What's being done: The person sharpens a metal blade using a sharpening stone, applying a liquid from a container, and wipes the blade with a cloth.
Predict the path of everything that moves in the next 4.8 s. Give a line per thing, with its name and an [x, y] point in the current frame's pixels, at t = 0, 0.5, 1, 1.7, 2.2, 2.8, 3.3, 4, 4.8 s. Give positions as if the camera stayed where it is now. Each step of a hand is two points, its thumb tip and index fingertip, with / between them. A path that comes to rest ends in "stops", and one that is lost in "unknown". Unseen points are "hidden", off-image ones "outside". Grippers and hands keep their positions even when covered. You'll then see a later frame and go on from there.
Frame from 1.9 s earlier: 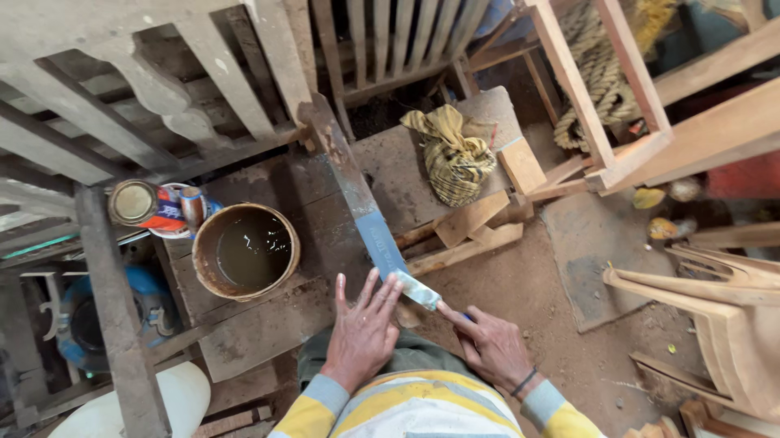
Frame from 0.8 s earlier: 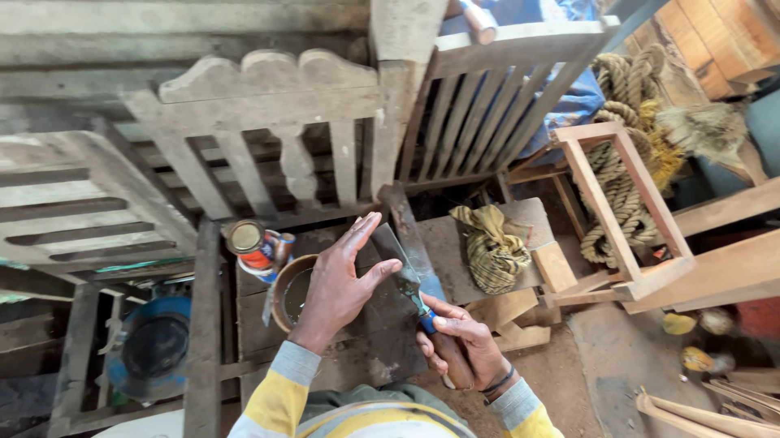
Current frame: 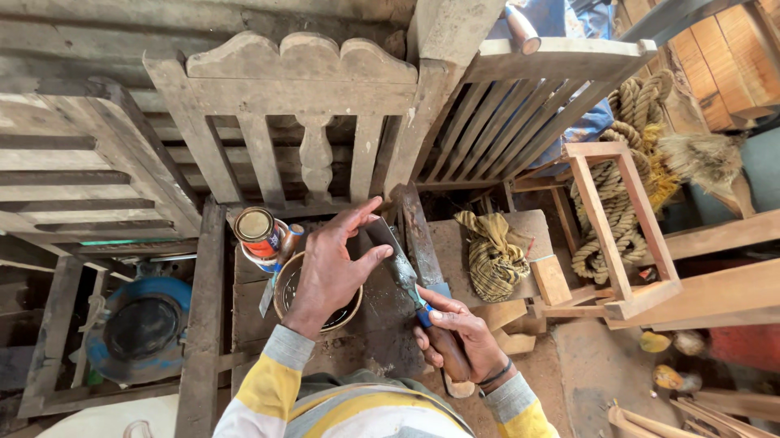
wood-handled chisel with blue collar: [418, 304] [432, 294] [427, 298] [496, 374] [501, 383] [506, 381] [513, 391] [499, 333] [512, 375]
left hand: [390, 253]/[378, 196] [400, 238]/[388, 188] [324, 278]/[322, 275] [460, 346]/[454, 321] [487, 374]/[476, 341] [483, 364]/[485, 346] [488, 366]/[492, 353] [483, 326]/[481, 305] [487, 360]/[493, 346]
right hand: [437, 314]/[411, 288] [450, 297]/[420, 277] [444, 301]/[421, 291] [513, 378]/[497, 379] [519, 381]/[493, 362] [521, 374]/[497, 354] [527, 381]/[502, 359] [516, 338]/[495, 322] [529, 371]/[505, 353]

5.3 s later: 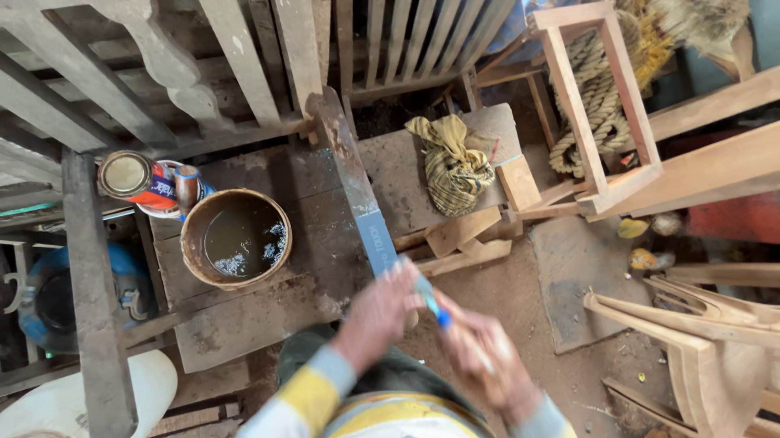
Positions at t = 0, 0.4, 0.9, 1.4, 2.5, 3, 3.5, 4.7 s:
wood-handled chisel with blue collar: [439, 313] [430, 275] [417, 268] [387, 234] [421, 278] [430, 303] [428, 262] [396, 208]
left hand: [413, 293]/[415, 270] [406, 266]/[407, 243] [395, 265]/[396, 246] [373, 227]/[368, 200] [376, 284]/[382, 245] [378, 308]/[386, 265] [325, 248]/[322, 199] [358, 238]/[354, 197]
right hand: [453, 311]/[432, 288] [449, 274]/[427, 261] [429, 266]/[419, 266] [409, 247]/[388, 226] [440, 300]/[420, 275] [445, 322]/[423, 295] [432, 268]/[425, 270] [418, 233]/[394, 209]

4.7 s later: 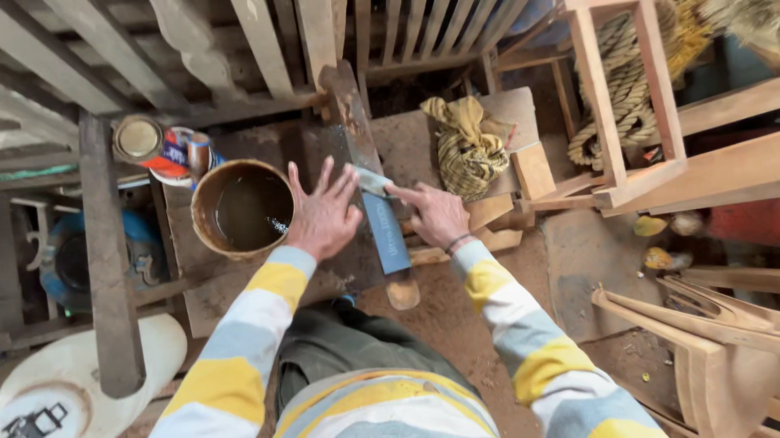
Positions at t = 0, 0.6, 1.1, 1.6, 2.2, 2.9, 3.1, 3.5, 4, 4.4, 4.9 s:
wood-handled chisel with blue collar: [397, 192] [405, 206] [402, 199] [397, 198] [401, 199] [425, 280] [420, 250] [428, 301] [418, 276] [406, 184] [426, 260]
left hand: [358, 220]/[356, 178] [363, 228]/[363, 188] [360, 225]/[361, 184] [360, 222]/[359, 182] [360, 221]/[357, 181] [379, 290]/[379, 247] [370, 270]/[375, 229] [374, 299]/[380, 263] [360, 280]/[369, 243] [349, 194]/[357, 153] [340, 272]/[342, 219]
right hand: [419, 218]/[396, 193] [429, 235]/[404, 209] [424, 230]/[400, 202] [419, 227]/[395, 197] [421, 231]/[397, 203] [440, 295]/[419, 269] [435, 278]/[417, 251] [441, 311]/[420, 288] [434, 294]/[413, 269] [419, 206]/[404, 180] [425, 256]/[418, 265]

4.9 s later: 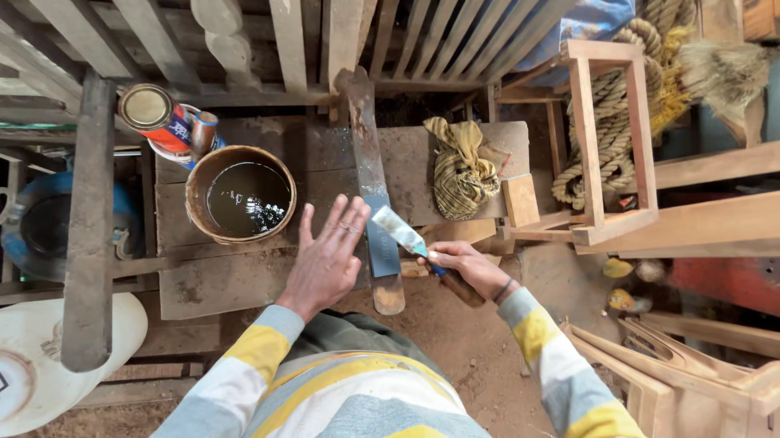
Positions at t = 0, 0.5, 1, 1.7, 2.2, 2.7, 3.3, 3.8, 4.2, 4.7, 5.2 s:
wood-handled chisel with blue collar: [431, 260] [427, 252] [434, 296] [433, 241] [436, 261] [445, 286] [444, 254] [445, 286] [443, 293] [432, 275] [425, 216]
left hand: [352, 259]/[362, 208] [363, 267]/[383, 227] [379, 301]/[391, 261] [380, 252]/[390, 217] [377, 273]/[393, 232] [381, 287]/[397, 246] [386, 259]/[399, 220] [385, 286]/[401, 248] [379, 290]/[397, 250] [377, 274]/[390, 238] [347, 180]/[345, 135]
right hand: [431, 256]/[423, 265] [425, 254]/[419, 237] [440, 304]/[417, 278] [436, 266]/[418, 236] [436, 283]/[419, 252] [439, 299]/[424, 265] [440, 274]/[426, 242] [437, 300]/[424, 266] [440, 302]/[424, 269] [433, 293]/[416, 262] [425, 206]/[409, 182]

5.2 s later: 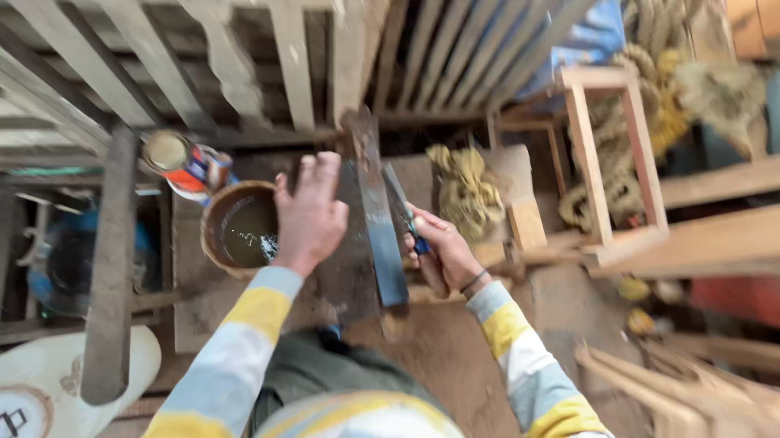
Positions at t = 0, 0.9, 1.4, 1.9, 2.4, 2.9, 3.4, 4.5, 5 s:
wood-handled chisel with blue collar: [416, 237] [321, 264] [405, 259] [426, 274] [425, 250] [423, 249] [424, 241] [436, 275] [432, 272]
left hand: [337, 207]/[333, 163] [273, 196]/[288, 205] [344, 257]/[345, 227] [389, 293]/[390, 259] [396, 268]/[387, 228] [393, 271]/[383, 233] [393, 264]/[383, 224] [396, 285]/[398, 250] [391, 283]/[390, 246]
right hand: [415, 227]/[398, 205] [325, 251]/[308, 242] [420, 274]/[394, 247] [436, 288]/[409, 264] [427, 268]/[402, 244] [426, 271]/[403, 247] [421, 258]/[400, 233] [437, 295]/[415, 266] [431, 293]/[413, 263]

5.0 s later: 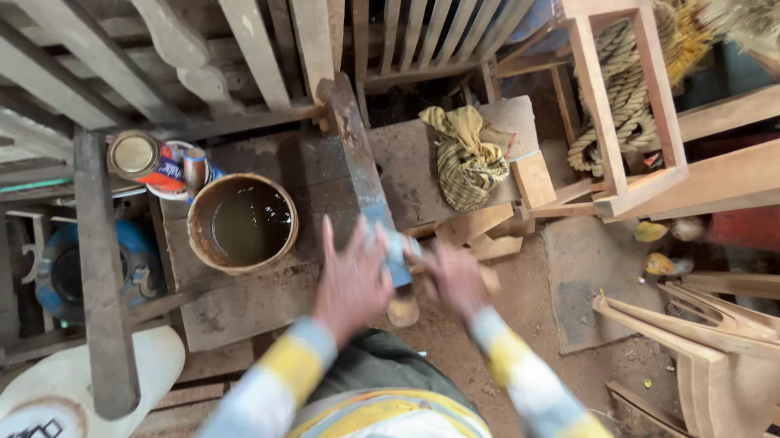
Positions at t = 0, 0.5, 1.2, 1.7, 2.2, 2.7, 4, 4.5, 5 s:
wood-handled chisel with blue collar: [429, 257] [418, 240] [432, 285] [398, 223] [257, 242] [231, 236] [278, 230] [276, 229] [268, 230]
left hand: [384, 273]/[381, 233] [375, 264]/[368, 224] [387, 303]/[383, 253] [293, 183]/[272, 142] [197, 162]/[214, 151] [140, 143]/[170, 152] [242, 201]/[257, 187] [219, 186]/[238, 194] [235, 224]/[239, 179]
right hand: [431, 277]/[408, 248] [423, 262]/[397, 234] [437, 291]/[409, 265] [403, 194]/[385, 186] [271, 222]/[247, 210] [225, 218]/[208, 211] [289, 194]/[270, 219] [269, 242]/[267, 213] [260, 244]/[252, 202]

